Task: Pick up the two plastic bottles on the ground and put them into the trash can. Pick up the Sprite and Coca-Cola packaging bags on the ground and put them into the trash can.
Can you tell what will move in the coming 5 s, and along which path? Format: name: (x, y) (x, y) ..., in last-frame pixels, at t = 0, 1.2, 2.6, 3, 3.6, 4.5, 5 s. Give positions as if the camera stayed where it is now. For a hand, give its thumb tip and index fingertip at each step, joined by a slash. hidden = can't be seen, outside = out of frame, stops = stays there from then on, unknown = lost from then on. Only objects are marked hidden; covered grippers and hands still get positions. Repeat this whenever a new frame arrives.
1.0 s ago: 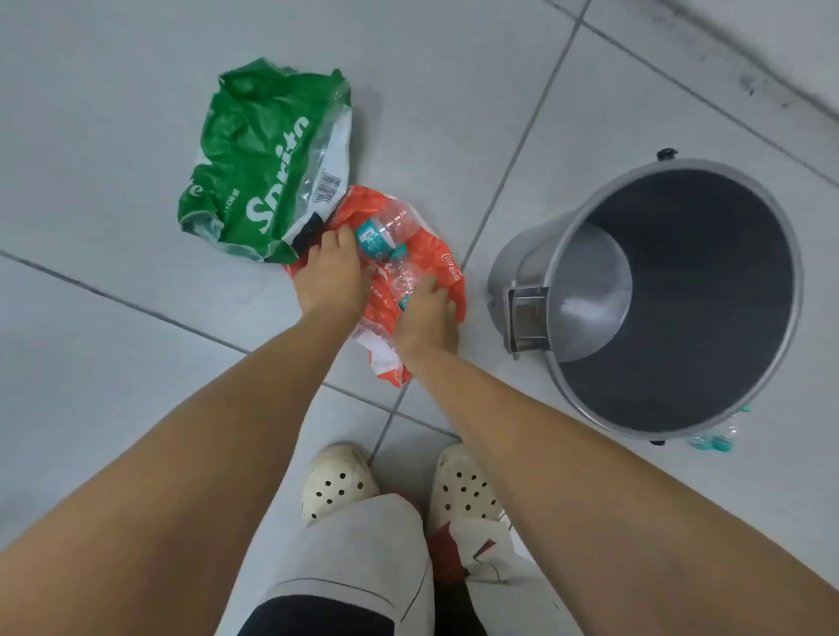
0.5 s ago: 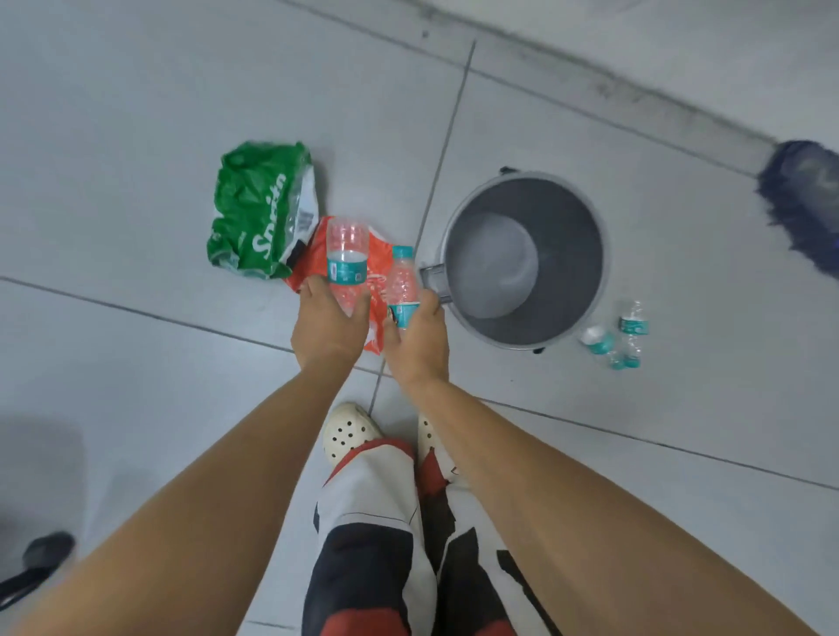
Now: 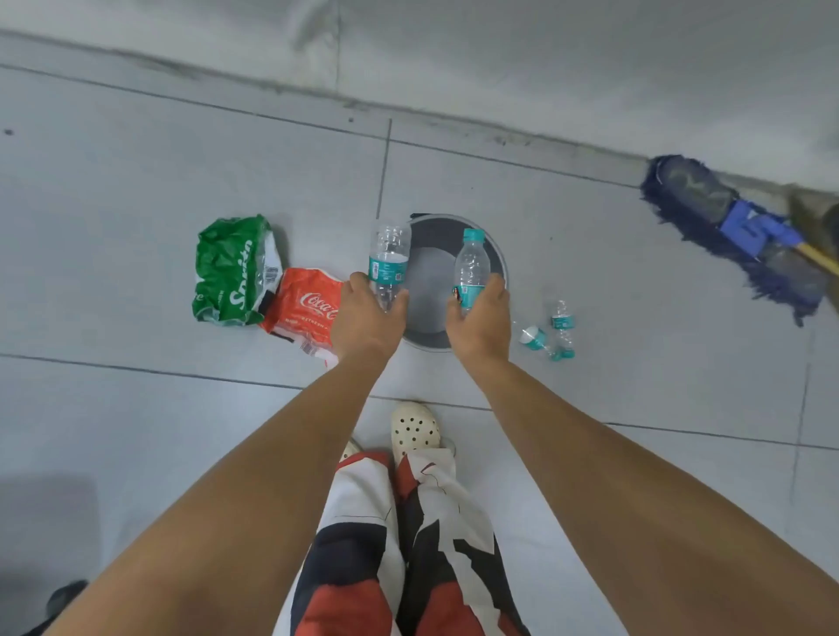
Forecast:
clear plastic bottle with teal label: (388, 266) (430, 285) (430, 285) (430, 285) hidden hidden hidden
clear plastic bottle with teal label: (471, 279) (443, 306) (443, 306) (443, 306) hidden hidden hidden
green Sprite packaging bag: (236, 270) (236, 270) (218, 267) (225, 209) (265, 150) (412, 292) (412, 292)
red Coca-Cola packaging bag: (312, 311) (312, 311) (317, 327) (313, 324) (449, 290) (484, 302) (484, 302)
left hand: (403, 287)/(369, 280) (283, 299)/(248, 271) (251, 307)/(226, 287) (263, 272)/(233, 240) (286, 257)/(273, 207) (473, 393)/(458, 328) (557, 349)/(530, 308)
right hand: (453, 293)/(486, 276) (303, 330)/(323, 296) (339, 351)/(331, 341) (366, 343)/(348, 326) (511, 381)/(498, 357) (581, 370)/(592, 352) (590, 349)/(613, 344)

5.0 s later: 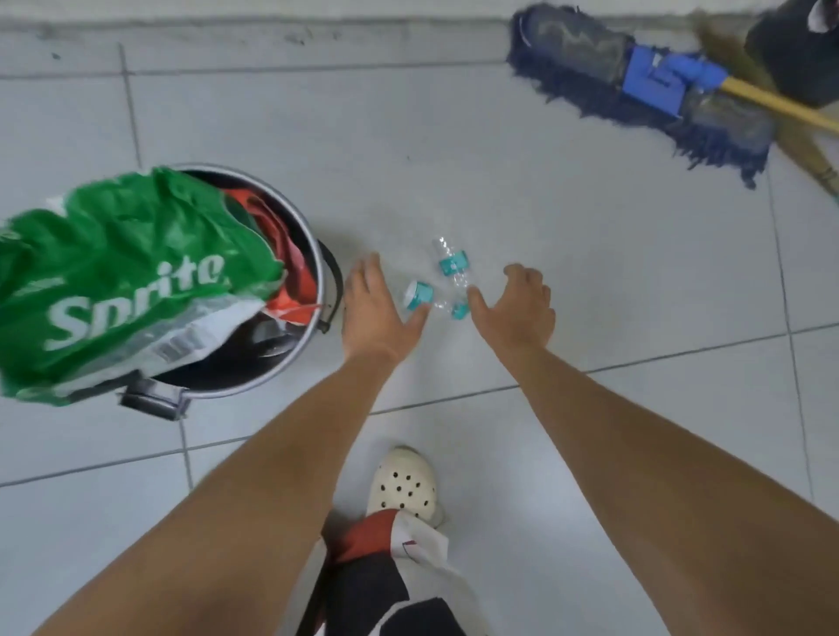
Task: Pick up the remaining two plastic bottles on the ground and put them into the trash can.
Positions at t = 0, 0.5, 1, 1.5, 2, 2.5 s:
clear plastic bottle with teal label: (427, 298) (443, 305) (399, 339) outside hidden hidden
clear plastic bottle with teal label: (454, 265) (455, 265) (457, 274) (318, 244) outside outside
left hand: (426, 301)/(368, 252) (419, 319)/(430, 278) (381, 356)/(377, 327) (94, 452)/(36, 434) outside unknown
right hand: (475, 287)/(509, 270) (472, 289)/(487, 275) (457, 302)/(480, 291) (305, 320)/(364, 305) outside/(222, 212) unknown

